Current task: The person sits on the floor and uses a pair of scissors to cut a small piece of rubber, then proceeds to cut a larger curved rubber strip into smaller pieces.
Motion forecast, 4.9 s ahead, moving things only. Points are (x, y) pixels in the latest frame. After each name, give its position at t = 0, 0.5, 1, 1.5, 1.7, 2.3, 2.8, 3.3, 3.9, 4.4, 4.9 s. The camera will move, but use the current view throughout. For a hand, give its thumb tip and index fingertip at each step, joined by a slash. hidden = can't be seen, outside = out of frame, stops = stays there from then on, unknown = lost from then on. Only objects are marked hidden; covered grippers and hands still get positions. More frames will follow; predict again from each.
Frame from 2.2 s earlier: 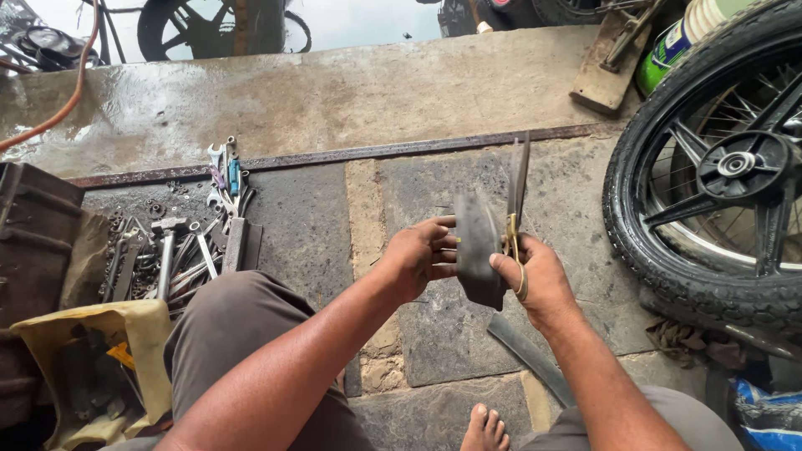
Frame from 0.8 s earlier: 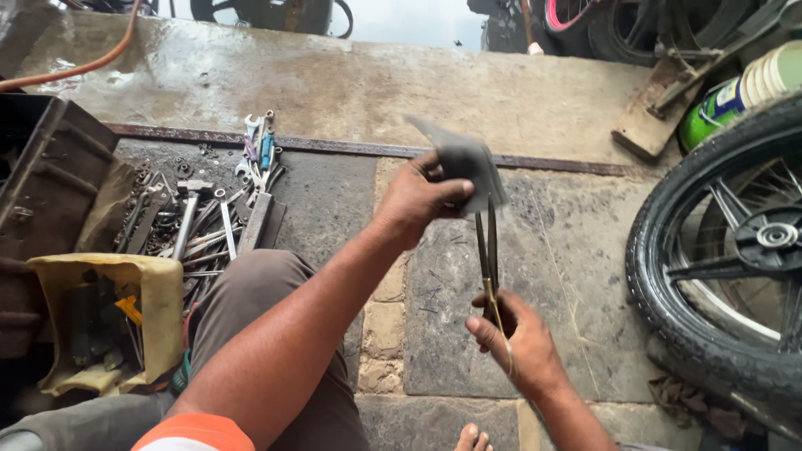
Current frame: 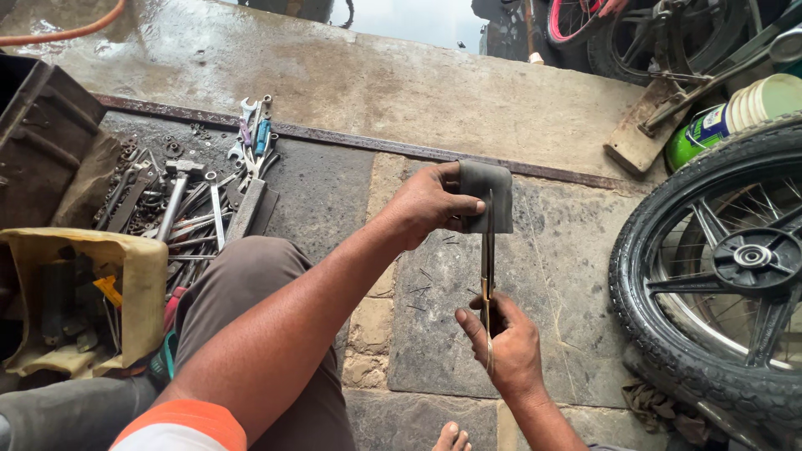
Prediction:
curved black rubber strip: (484, 197) (483, 198) (482, 195) (485, 208) (487, 211) (485, 222) (480, 222) (484, 226) (486, 228) (488, 229) (483, 224)
left hand: (481, 205)/(484, 185) (481, 206)/(483, 187) (480, 203)/(481, 184) (482, 216)/(484, 193) (484, 222)/(486, 202) (481, 222)/(486, 199) (477, 215)/(483, 199) (483, 230)/(488, 202) (485, 228)/(493, 201) (484, 230)/(490, 201) (481, 217)/(483, 190)

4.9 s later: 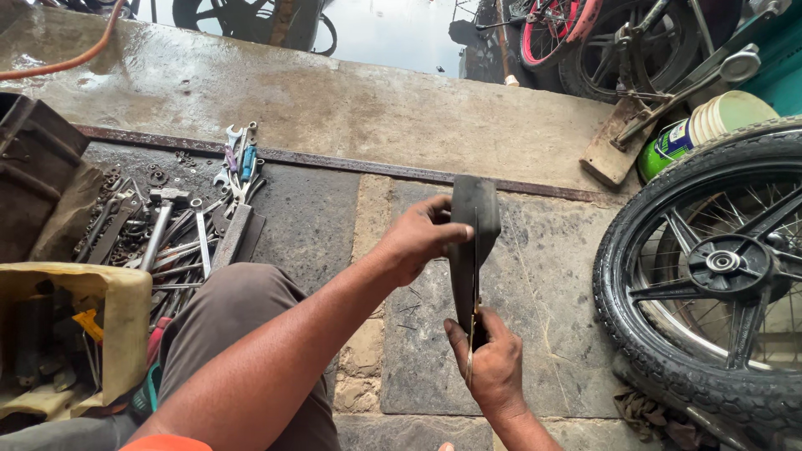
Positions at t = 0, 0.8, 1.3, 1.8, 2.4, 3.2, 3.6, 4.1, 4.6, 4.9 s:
large brass-handled scissors: (475, 297) (476, 294) (477, 299) (473, 299) (476, 295) (473, 297) (477, 296) (478, 296) (554, 268) (541, 282)
curved black rubber strip: (470, 241) (470, 249) (469, 265) (457, 266) (464, 277) (463, 276) (466, 278) (465, 285) (448, 305) (500, 301)
left hand: (467, 234)/(469, 208) (470, 228)/(472, 216) (474, 241)/(478, 230) (471, 235)/(466, 233) (477, 243)/(471, 242) (473, 243)/(470, 240) (476, 251)/(473, 247) (476, 255)/(472, 248) (473, 281)/(469, 277) (501, 299)/(497, 301)
right hand: (446, 323)/(463, 323) (446, 322)/(462, 321) (447, 324)/(465, 320) (441, 327)/(461, 329) (443, 322)/(461, 324) (440, 321)/(456, 332) (442, 322)/(458, 330) (444, 318)/(458, 327) (514, 296)/(528, 304) (506, 308)/(518, 296)

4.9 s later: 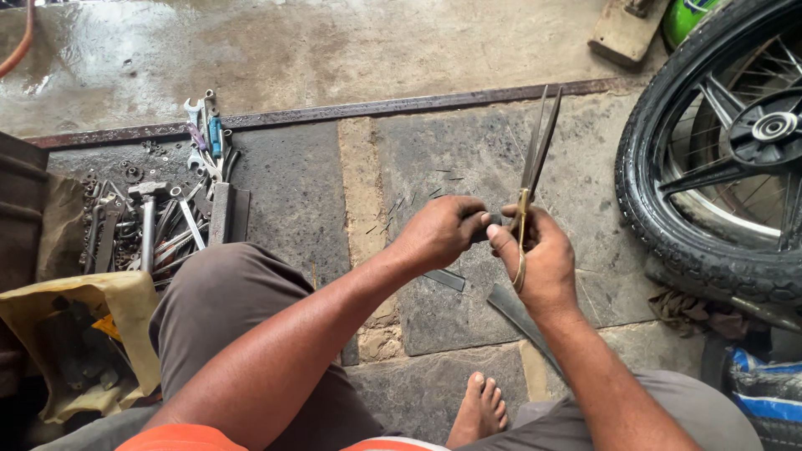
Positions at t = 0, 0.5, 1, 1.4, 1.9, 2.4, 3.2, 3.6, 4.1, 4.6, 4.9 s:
large brass-handled scissors: (526, 194) (551, 187) (462, 232) (457, 231) (454, 234) (450, 238) (464, 261) (465, 265) (526, 218) (456, 259) (456, 252)
curved black rubber strip: (486, 223) (475, 200) (416, 182) (416, 195) (417, 197) (412, 201) (431, 231) (431, 245) (406, 246) (431, 179) (435, 196)
left hand: (487, 221)/(484, 224) (476, 204)/(473, 206) (438, 158)/(436, 160) (439, 159)/(435, 161) (437, 161)/(432, 163) (434, 164)/(430, 166) (460, 205)/(452, 205) (460, 210)/(454, 210) (437, 193)/(439, 194) (429, 184)/(431, 173) (432, 198)/(434, 189)
right hand: (493, 230)/(505, 214) (511, 218)/(521, 211) (434, 273)/(453, 262) (428, 271)/(449, 267) (424, 270)/(446, 270) (423, 273)/(442, 279) (438, 285)/(453, 296) (441, 289)/(452, 302) (492, 245)/(503, 254) (434, 297)/(454, 292) (431, 289)/(454, 284)

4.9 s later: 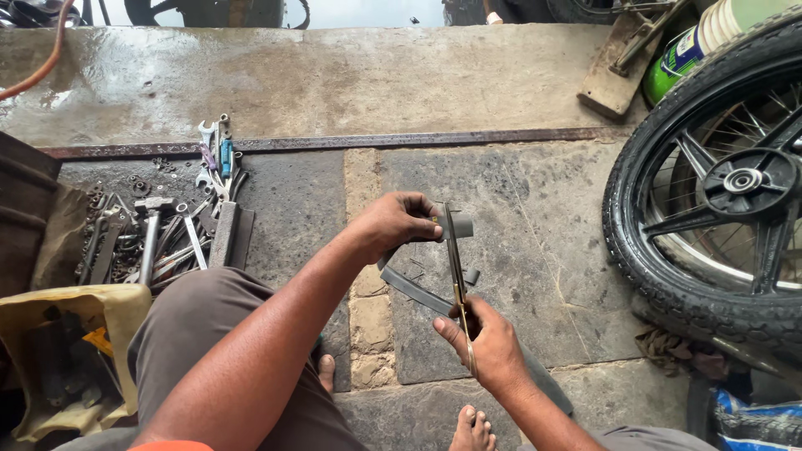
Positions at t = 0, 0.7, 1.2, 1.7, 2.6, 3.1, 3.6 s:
large brass-handled scissors: (459, 283) (454, 287) (455, 288) (457, 289) (459, 300) (455, 300) (503, 268)
curved black rubber strip: (441, 228) (430, 238) (427, 241) (430, 245) (435, 263) (430, 265) (408, 266)
left hand: (439, 230)/(440, 221) (442, 224)/(439, 225) (445, 224)/(442, 223) (446, 229)/(442, 228) (450, 248)/(448, 248) (451, 250)/(447, 252) (439, 235)/(439, 228)
right hand: (433, 318)/(455, 315) (431, 321)/(450, 327) (427, 322)/(448, 322) (428, 320)/(448, 327) (432, 329)/(451, 337) (432, 327)/(449, 339) (476, 290)/(483, 300)

